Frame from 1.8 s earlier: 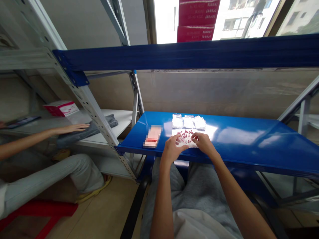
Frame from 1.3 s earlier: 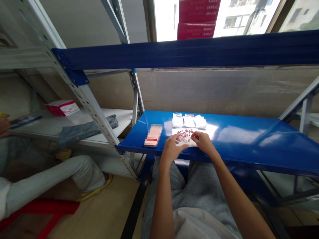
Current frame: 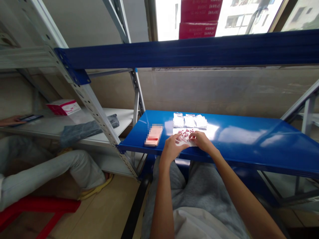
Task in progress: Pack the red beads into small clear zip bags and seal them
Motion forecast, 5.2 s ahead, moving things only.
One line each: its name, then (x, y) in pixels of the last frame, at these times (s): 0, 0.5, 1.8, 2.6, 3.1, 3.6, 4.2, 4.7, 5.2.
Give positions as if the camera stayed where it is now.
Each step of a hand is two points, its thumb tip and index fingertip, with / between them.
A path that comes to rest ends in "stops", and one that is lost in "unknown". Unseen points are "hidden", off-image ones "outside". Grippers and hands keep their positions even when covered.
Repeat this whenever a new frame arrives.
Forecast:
small clear zip bag: (180, 143) (182, 143) (192, 142) (196, 145) (212, 150) (215, 142) stops
left hand: (188, 145)/(183, 134) (190, 146)/(184, 134) (184, 136)/(185, 139) (191, 137)/(191, 139) (204, 139)/(204, 138) (212, 146)/(211, 147) (212, 146)/(212, 143) (209, 145)/(213, 144) (185, 133)/(186, 130)
right hand: (192, 139)/(189, 140) (186, 135)/(186, 139) (193, 135)/(193, 131) (193, 137)/(192, 139) (205, 139)/(206, 141) (214, 138)/(213, 137) (218, 147)/(219, 146) (219, 147)/(219, 142) (222, 140)/(223, 138)

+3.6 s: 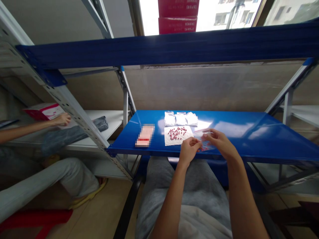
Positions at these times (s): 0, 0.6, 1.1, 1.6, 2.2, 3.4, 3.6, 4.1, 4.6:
small clear zip bag: hidden hidden hidden hidden hidden (195, 119) (200, 115) (185, 134) (182, 137)
left hand: (202, 143)/(201, 144) (202, 143)/(202, 140) (200, 143)/(204, 141) (176, 132)/(176, 128) (154, 129)/(147, 124) (190, 122)/(191, 118) (190, 117)/(190, 114) (184, 136)/(184, 131) (185, 138)/(178, 125)
right hand: (203, 135)/(203, 134) (208, 144)/(210, 143) (210, 143)/(210, 139) (212, 137)/(213, 134) (184, 133)/(183, 131) (198, 117)/(197, 119) (203, 115)/(203, 116) (188, 133)/(187, 130) (179, 132)/(183, 136)

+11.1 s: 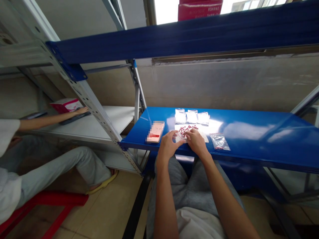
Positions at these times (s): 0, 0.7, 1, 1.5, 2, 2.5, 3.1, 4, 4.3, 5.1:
small clear zip bag: (178, 138) (178, 138) (180, 138) (182, 138) (187, 138) (187, 137) (190, 137) (191, 136) (193, 136) (195, 139)
left hand: (184, 141)/(179, 132) (185, 141)/(180, 132) (188, 141)/(183, 131) (190, 141)/(186, 129) (184, 131)/(182, 129) (184, 129)/(182, 128) (187, 129)/(187, 130) (190, 131)/(190, 130) stops
right hand: (188, 136)/(183, 135) (189, 134)/(187, 136) (189, 132)/(188, 134) (188, 137)/(187, 141) (193, 130)/(192, 130) (192, 129)/(192, 131) (193, 130)/(194, 133) (193, 130)/(194, 131) (194, 129)/(197, 133) (193, 129)/(193, 133)

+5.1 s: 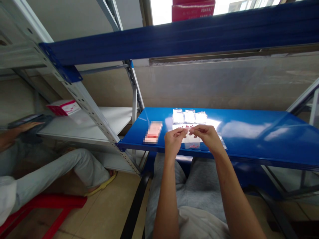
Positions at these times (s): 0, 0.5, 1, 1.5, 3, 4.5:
small clear zip bag: (192, 139) (192, 133) (213, 129) (238, 139) (230, 140) (230, 140)
small clear zip bag: hidden hidden hidden hidden (193, 114) (186, 134)
left hand: (188, 130)/(188, 129) (190, 133)/(188, 132) (206, 133)/(202, 128) (231, 141)/(231, 138) (185, 115)/(188, 112) (193, 135)/(184, 125)
right hand: (190, 129)/(190, 133) (193, 134)/(192, 131) (212, 130)/(213, 125) (237, 140)/(233, 135) (194, 109)/(196, 107) (189, 130)/(191, 136)

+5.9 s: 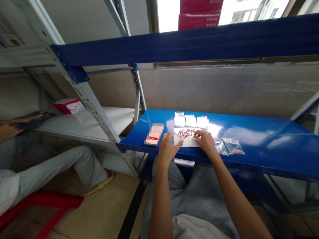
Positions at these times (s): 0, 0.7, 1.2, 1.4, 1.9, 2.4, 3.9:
small clear zip bag: (177, 139) (181, 143) (180, 141) (179, 141) (181, 145) stops
left hand: (181, 141)/(175, 134) (190, 145)/(185, 135) (186, 143)/(182, 134) (186, 143)/(182, 135) (188, 143)/(183, 135) stops
right hand: (196, 136)/(194, 136) (186, 137)/(186, 140) (196, 134)/(194, 134) (196, 134)/(194, 135) (188, 133)/(188, 136) (198, 131)/(195, 132) (185, 135)/(185, 139)

